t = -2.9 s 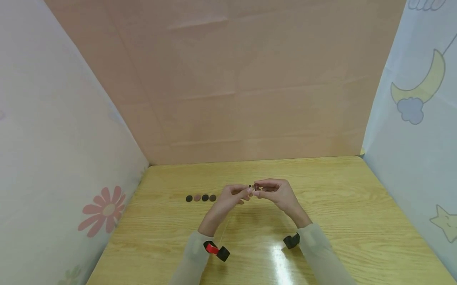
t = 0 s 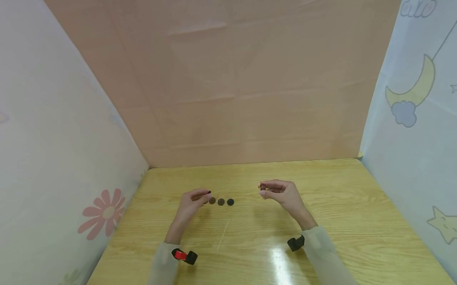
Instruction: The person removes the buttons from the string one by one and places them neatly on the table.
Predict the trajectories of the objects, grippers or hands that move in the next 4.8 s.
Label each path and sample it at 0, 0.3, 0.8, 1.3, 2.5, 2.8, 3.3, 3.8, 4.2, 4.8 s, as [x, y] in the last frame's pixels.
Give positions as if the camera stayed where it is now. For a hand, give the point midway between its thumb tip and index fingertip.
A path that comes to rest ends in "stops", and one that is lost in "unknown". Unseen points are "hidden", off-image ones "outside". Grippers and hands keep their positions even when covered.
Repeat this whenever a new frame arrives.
black button: [208, 192] [201, 196] [186, 196] [183, 199] [180, 199] stops
left hand: [213, 195] [205, 199] [189, 199] [185, 202] [183, 202] [183, 202] [182, 199] [189, 188] [207, 187] [231, 193]

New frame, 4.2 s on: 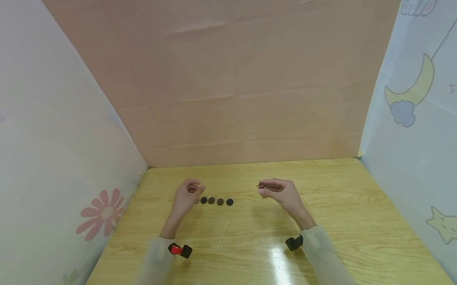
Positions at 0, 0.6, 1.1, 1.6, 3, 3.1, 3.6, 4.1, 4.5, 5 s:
dark red button: hidden hidden hidden hidden hidden hidden [251, 192] [245, 189] [240, 187] [233, 186]
yellow string with threaded buttons: [261, 186] [257, 187] stops
left hand: [205, 187] [230, 193] [247, 192] [255, 195] [256, 197] [256, 197] [254, 197] [251, 192] [245, 190] [238, 189]
right hand: [264, 189] [260, 190] stops

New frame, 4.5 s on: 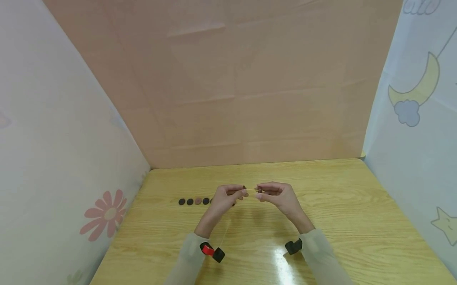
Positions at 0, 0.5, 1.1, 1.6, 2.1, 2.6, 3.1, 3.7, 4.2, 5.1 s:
dark red button: [244, 188] [237, 187] [224, 185] [213, 183] [196, 185] [187, 189] [179, 192] [174, 198] stops
left hand: [250, 190] [242, 190] [228, 188] [217, 186] [201, 188] [190, 191] [182, 195] [177, 201] stops

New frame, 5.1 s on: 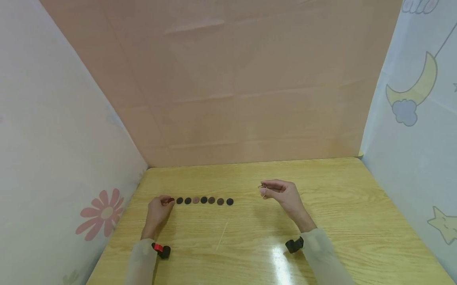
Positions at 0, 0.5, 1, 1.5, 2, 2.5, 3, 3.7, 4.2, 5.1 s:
left hand: [174, 203] [171, 201] [180, 194] [198, 190] [217, 186] [234, 186] [250, 190] [263, 192] [262, 194] [251, 190]

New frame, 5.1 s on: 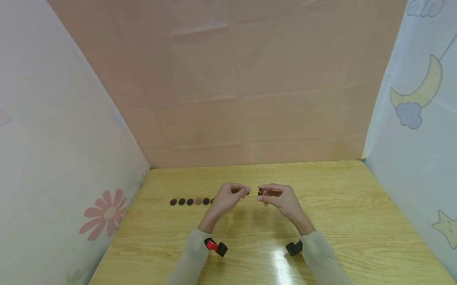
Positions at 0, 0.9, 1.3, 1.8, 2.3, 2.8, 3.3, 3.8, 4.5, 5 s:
brown button: [248, 192] [235, 192] [230, 193] [224, 193] [214, 188] [200, 187] [188, 189] [178, 193] [166, 199] [165, 200]
yellow string with threaded buttons: [261, 192] [263, 191] [263, 191] [265, 191] stops
left hand: [254, 192] [241, 192] [235, 193] [229, 192] [217, 189] [205, 189] [192, 191] [181, 196] [169, 203] [167, 203]
right hand: [262, 195] [264, 195] [265, 194] [267, 193] [267, 193] stops

